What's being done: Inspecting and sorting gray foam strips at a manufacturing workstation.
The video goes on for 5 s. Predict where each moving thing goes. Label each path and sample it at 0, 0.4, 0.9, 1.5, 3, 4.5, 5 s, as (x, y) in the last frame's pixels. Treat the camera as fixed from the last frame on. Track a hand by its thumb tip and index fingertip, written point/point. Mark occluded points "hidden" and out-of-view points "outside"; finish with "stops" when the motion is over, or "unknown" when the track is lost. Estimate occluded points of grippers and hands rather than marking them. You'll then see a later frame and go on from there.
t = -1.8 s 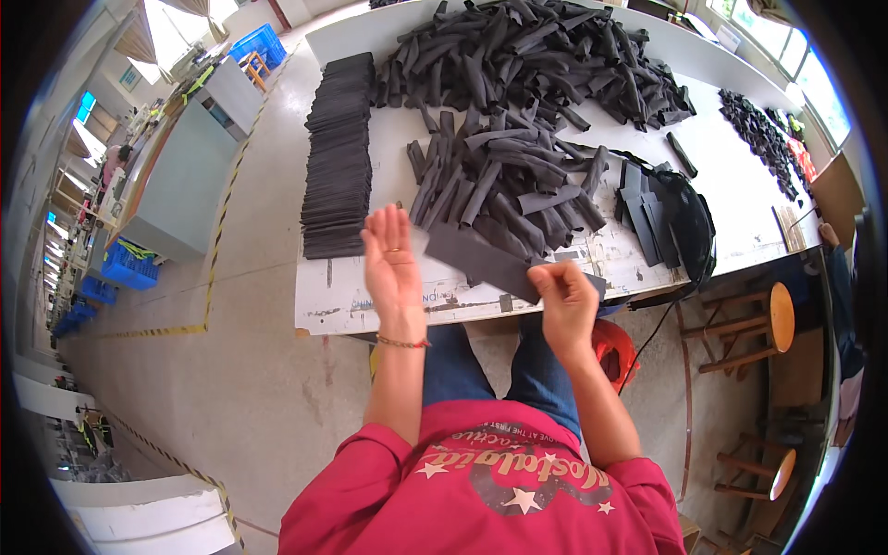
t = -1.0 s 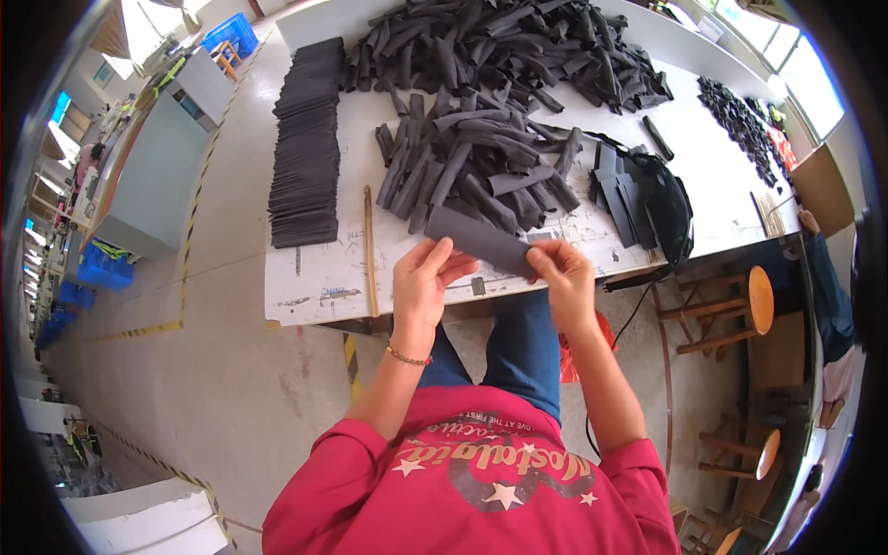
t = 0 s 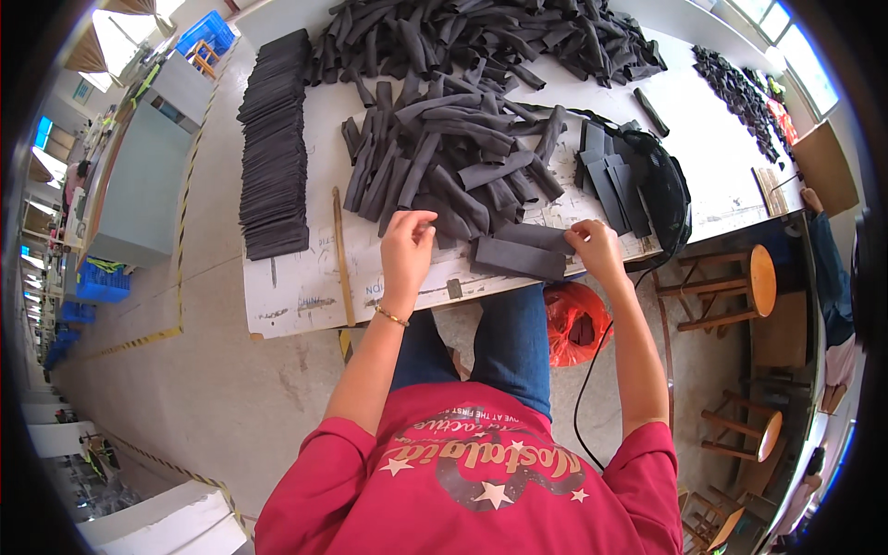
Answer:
gray fabric sleeve: hidden (439, 228) (399, 205) (456, 201) (555, 222) (502, 223) (507, 228)
flat black insert strip: hidden hidden hidden (621, 194) (621, 264) (563, 251) (557, 256)
left hand: (432, 229)/(429, 216) (437, 232)/(437, 219) (379, 184)/(383, 179) (455, 199)/(460, 194) (558, 217)/(559, 209) (544, 216)/(560, 210) (546, 221)/(560, 213)
right hand: (568, 236)/(574, 228) (616, 205)/(618, 206) (612, 198)/(622, 195) (616, 193)/(619, 191) (607, 273)/(619, 256) (571, 279)/(581, 266) (563, 278)/(573, 262)

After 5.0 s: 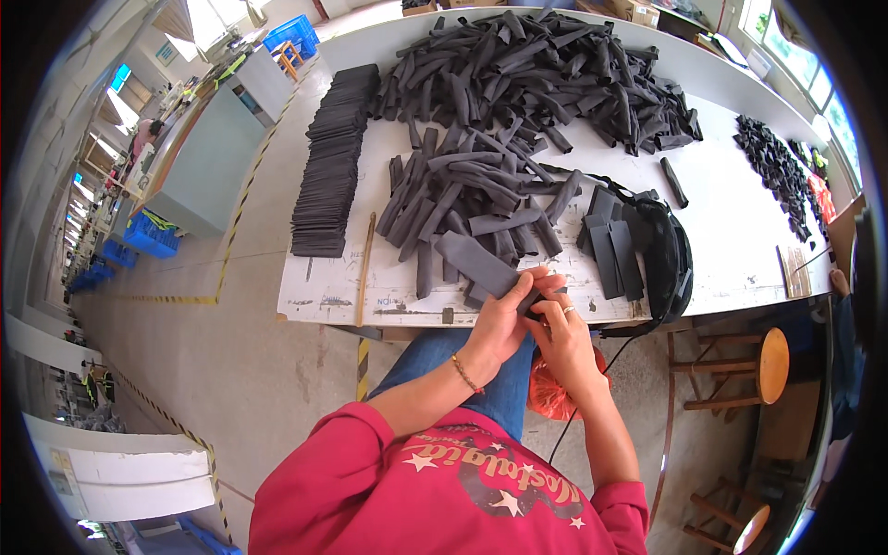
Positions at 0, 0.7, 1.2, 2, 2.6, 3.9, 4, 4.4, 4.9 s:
gray fabric sleeve: (486, 269) (464, 257) (446, 241) (431, 233) (458, 236) (512, 303) stops
flat black insert strip: (529, 301) (509, 284) (488, 262) hidden hidden hidden hidden hidden hidden
left hand: (521, 269)/(540, 265) (475, 244)/(496, 237) (455, 229)/(477, 223) (430, 212)/(457, 203) (418, 208)/(429, 204) (460, 240)/(462, 238) (456, 242)/(464, 240) (458, 258)/(456, 242) (497, 254)/(495, 246)
right hand: (533, 321)/(542, 308) (512, 302)/(518, 297) (491, 283)/(494, 277) (486, 258)/(489, 258) (491, 262)/(503, 257) (614, 266)/(625, 267) (623, 261)/(634, 262) (618, 266)/(623, 264) (619, 259)/(625, 264)

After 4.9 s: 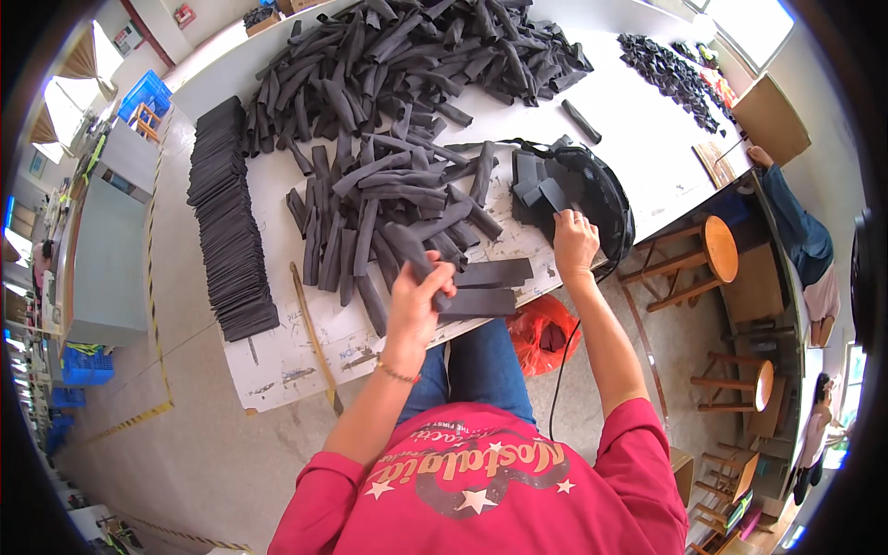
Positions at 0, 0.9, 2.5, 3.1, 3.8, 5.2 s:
gray fabric sleeve: (418, 262) (526, 185) (513, 173) (429, 232) (390, 257) (413, 262)
flat black insert strip: hidden (562, 205) (564, 215) (488, 263) (476, 281) (504, 286)
left hand: (448, 265)/(440, 255) (545, 195)/(539, 211) (523, 186)/(511, 179) (468, 248)/(471, 229) (391, 245)/(408, 242) (421, 256)/(433, 243)
right hand: (557, 215)/(564, 219) (563, 223)/(568, 224) (568, 246)/(574, 249) (482, 272)/(493, 265) (475, 303)/(479, 261) (482, 295)/(475, 272)

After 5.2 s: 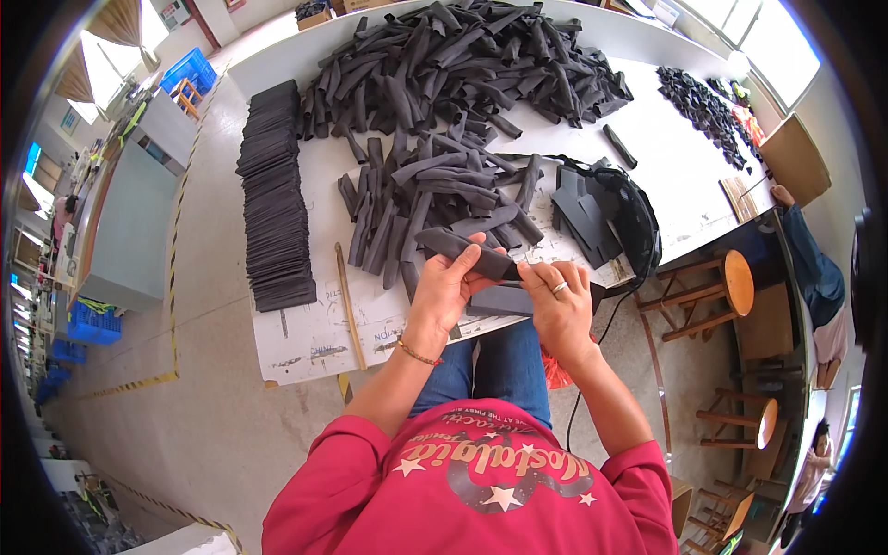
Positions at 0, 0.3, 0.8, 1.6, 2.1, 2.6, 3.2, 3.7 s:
gray fabric sleeve: (465, 251) (460, 248) (438, 256) (432, 261) (450, 289) (467, 311) (480, 296) (468, 321)
flat black insert strip: (548, 280) (519, 281) (494, 289) (484, 297) hidden hidden hidden hidden
left hand: (474, 245)/(484, 237) (481, 250)/(486, 236) (475, 253)/(488, 249) (471, 260)/(485, 252) (477, 288)/(494, 281) (464, 314)/(488, 290) (487, 316)/(498, 313) (463, 284)/(475, 281)
right hand: (526, 288)/(524, 264) (507, 292)/(517, 257) (491, 304)/(501, 283) (475, 301)/(481, 289) (519, 281)/(521, 269) (485, 319)/(480, 311) (491, 288)/(498, 293) (488, 295)/(499, 289)

